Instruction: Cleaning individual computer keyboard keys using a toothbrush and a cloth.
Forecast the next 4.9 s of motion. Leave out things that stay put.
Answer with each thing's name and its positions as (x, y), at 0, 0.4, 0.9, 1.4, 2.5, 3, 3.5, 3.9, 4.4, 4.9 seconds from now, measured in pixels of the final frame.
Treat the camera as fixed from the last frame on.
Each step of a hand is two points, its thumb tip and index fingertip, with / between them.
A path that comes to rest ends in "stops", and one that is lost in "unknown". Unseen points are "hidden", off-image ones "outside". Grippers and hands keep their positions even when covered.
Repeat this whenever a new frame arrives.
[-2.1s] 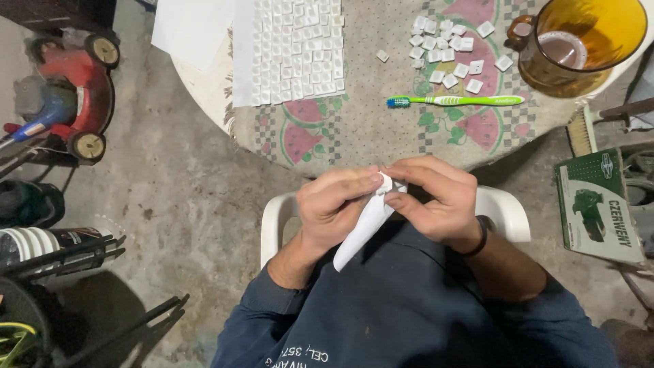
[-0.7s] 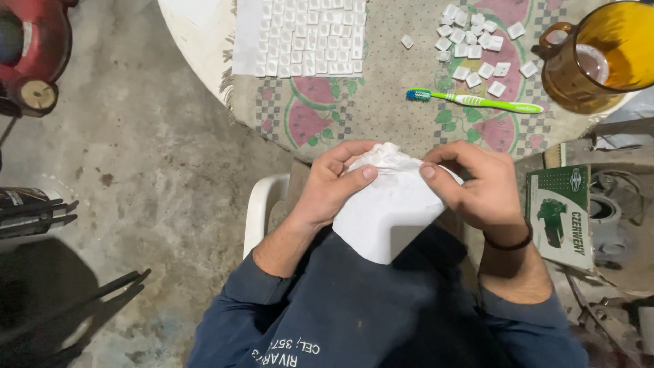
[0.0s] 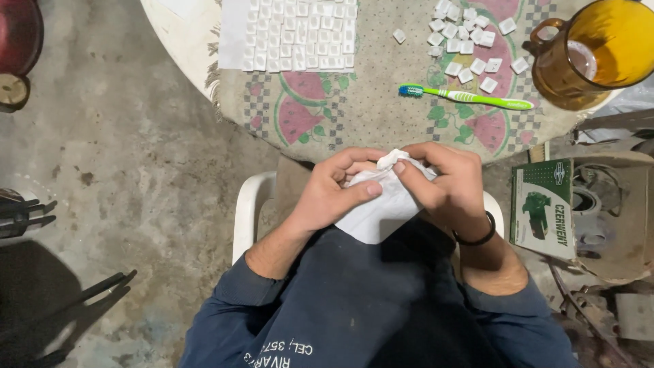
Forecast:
white paper cloth: (380, 204) (369, 201) (359, 204) (363, 205) (352, 219) (352, 224) (340, 219) (337, 217) (335, 214) (327, 198)
white keycap: (390, 158) (379, 170) (371, 161) (379, 165) hidden outside outside outside outside hidden
left hand: (378, 189)/(384, 156) (363, 164)/(374, 165) (354, 162)/(365, 163) (359, 170)/(368, 167) (335, 205)/(337, 199) (335, 207)/(329, 209) (325, 201)/(329, 192) (322, 199)/(327, 190) (320, 196)/(326, 188) (312, 186)/(317, 180)
right hand: (397, 166)/(403, 154) (396, 169)/(397, 163) (381, 177)/(387, 165) (379, 185)/(388, 170) (351, 18)/outside outside unknown

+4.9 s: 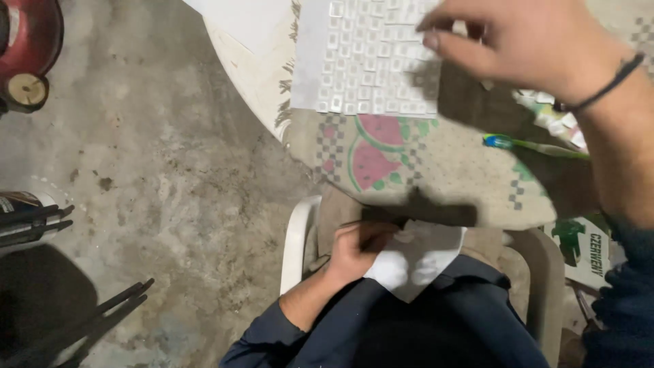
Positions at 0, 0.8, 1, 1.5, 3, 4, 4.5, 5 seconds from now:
white paper cloth: (417, 258) (563, 350) (556, 298) outside stops
green and white toothbrush: (540, 148) (540, 148) (540, 148) (582, 155) outside (570, 216) (566, 215) (564, 220)
white keycap: (511, 106) (511, 106) (511, 106) (511, 106) (546, 297) hidden hidden hidden
left hand: (388, 235)/(394, 229) (427, 247)/(425, 235) (408, 196)/(399, 184) (445, 162)/(448, 137) (540, 307)/(549, 290) (581, 214)/(590, 200) (576, 215)/(582, 200) (568, 220)/(568, 201)

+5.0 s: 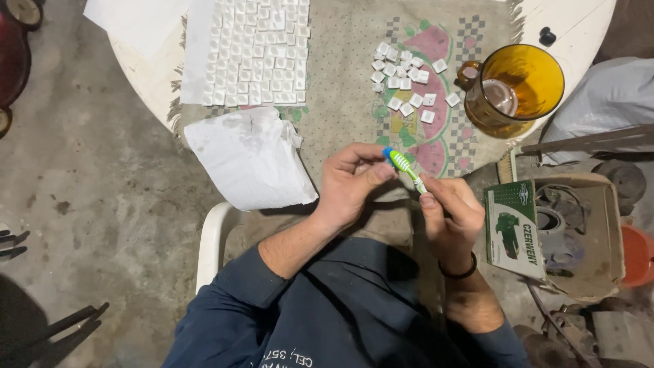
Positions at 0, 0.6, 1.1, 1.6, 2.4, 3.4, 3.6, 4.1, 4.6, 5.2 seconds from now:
green and white toothbrush: (417, 182) (411, 184) (412, 181) (408, 180) (415, 189) (410, 191) (410, 189) (427, 193) (422, 197) (428, 205)
white keycap: hidden hidden hidden hidden (380, 162) (380, 164) (385, 172) (374, 158) (375, 177) (372, 191)
left hand: (384, 168)/(385, 153) (377, 164)/(387, 150) (377, 164)/(385, 151) (374, 163)/(381, 150) (381, 175)/(377, 154) (389, 178)/(384, 167) (387, 182)/(382, 172) (377, 166)/(385, 149) (385, 186)/(386, 148) (385, 201)/(386, 154)
right hand: (425, 194)/(426, 179) (420, 194)/(422, 179) (420, 191)/(423, 178) (416, 191)/(418, 176) (422, 199)/(422, 185) (414, 202)/(418, 187) (412, 201)/(416, 186) (431, 201)/(435, 187) (428, 203)/(435, 192) (440, 207)/(444, 198)

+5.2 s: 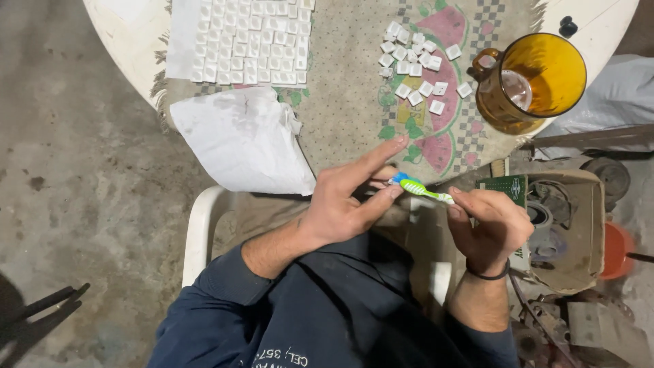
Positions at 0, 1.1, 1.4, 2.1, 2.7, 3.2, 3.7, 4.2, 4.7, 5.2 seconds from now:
white paper cloth: (243, 141) (243, 141) (243, 141) (243, 141) (243, 141) (243, 141) (243, 141) (243, 141) (266, 199) (292, 237)
green and white toothbrush: (437, 196) (434, 197) (431, 196) (433, 191) (428, 183) (424, 187) (441, 180) (419, 137) (466, 164) (466, 164)
white keycap: (392, 182) (387, 179) (389, 184) (390, 176) (389, 153) (389, 164) (364, 151) (259, 161) (253, 194) hidden
left hand: (396, 190)/(402, 140) (387, 188)/(390, 178) (393, 194)/(392, 183) (390, 184)/(392, 175) (384, 161)/(397, 146) (383, 168)/(390, 160) (353, 155)/(362, 146) (252, 172)/(260, 158) (249, 203)/(254, 187) (331, 249)/(331, 241)
right hand: (450, 199)/(455, 190) (446, 201)/(451, 190) (442, 202)/(445, 190) (444, 198)/(450, 186) (436, 194)/(441, 181) (431, 195)/(437, 182) (444, 187)/(452, 175) (396, 169)/(407, 148) (305, 172)/(304, 161) (337, 225)/(331, 216)

